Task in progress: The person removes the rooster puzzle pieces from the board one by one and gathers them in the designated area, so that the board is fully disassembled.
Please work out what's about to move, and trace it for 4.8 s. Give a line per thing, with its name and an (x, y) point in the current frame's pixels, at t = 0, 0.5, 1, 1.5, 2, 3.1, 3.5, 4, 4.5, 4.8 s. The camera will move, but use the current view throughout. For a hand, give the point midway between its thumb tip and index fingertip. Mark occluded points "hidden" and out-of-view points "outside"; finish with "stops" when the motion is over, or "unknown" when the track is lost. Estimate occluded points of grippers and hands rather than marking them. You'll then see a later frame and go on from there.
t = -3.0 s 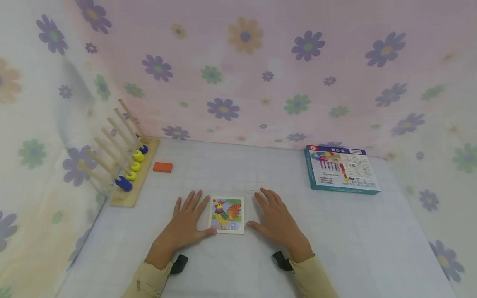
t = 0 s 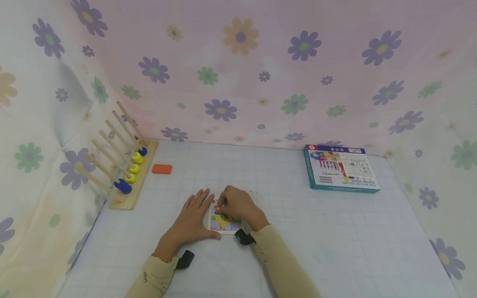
rooster head puzzle piece: (218, 207) (220, 206) (219, 207) (218, 207) (219, 207) (228, 165) stops
right hand: (222, 210) (220, 208) (221, 208) (220, 209) (220, 209) (233, 166) (232, 165) (233, 164) (235, 182) (234, 204)

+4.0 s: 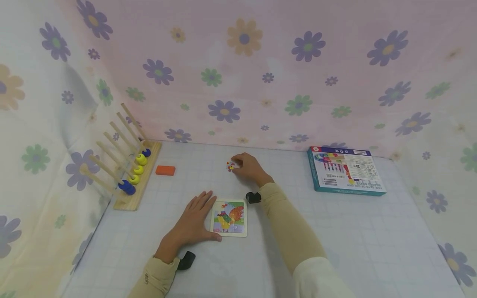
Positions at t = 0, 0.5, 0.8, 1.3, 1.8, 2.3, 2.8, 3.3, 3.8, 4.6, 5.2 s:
light blue puzzle piece: (230, 207) (230, 207) (230, 207) (230, 207) (230, 207) (229, 208) (230, 207) (229, 208) (226, 208) (218, 212) (215, 212)
right hand: (236, 166) (238, 183) (237, 206) (234, 212) (235, 213) (234, 213) (235, 211) (235, 209) (233, 212) (221, 216) (219, 216)

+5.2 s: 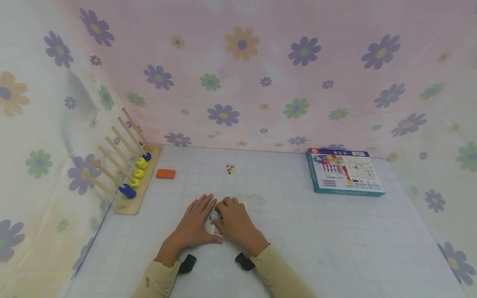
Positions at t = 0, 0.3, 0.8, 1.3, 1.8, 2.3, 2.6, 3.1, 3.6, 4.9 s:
light blue puzzle piece: (215, 214) (219, 214) (219, 215) (221, 214) (244, 190) (243, 173) stops
right hand: (219, 218) (222, 216) (223, 218) (227, 214) (252, 191) (250, 173) (250, 170) (248, 169) (251, 171) (244, 215)

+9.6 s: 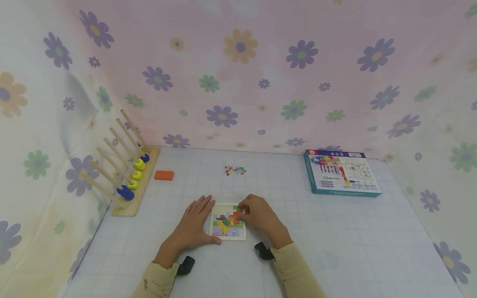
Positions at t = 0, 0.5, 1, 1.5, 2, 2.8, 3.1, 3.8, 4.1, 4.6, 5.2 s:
green and orange tail puzzle piece: (238, 213) (238, 213) (238, 212) (239, 211) (252, 193) (252, 171) stops
right hand: (242, 215) (241, 215) (240, 214) (242, 209) (256, 192) (256, 171) (258, 169) (259, 189) (245, 201) (222, 231) (222, 229)

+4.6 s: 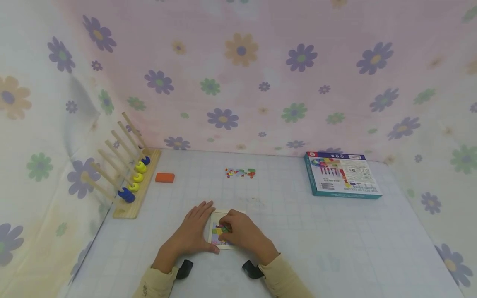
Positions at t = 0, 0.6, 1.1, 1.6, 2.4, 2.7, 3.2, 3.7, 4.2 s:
rooster chest puzzle piece: (218, 229) (219, 229) (220, 229) (220, 228) (228, 198) (229, 189) (230, 184) stops
right hand: (223, 233) (223, 231) (222, 231) (223, 229) (232, 198) (232, 188) (233, 184) stops

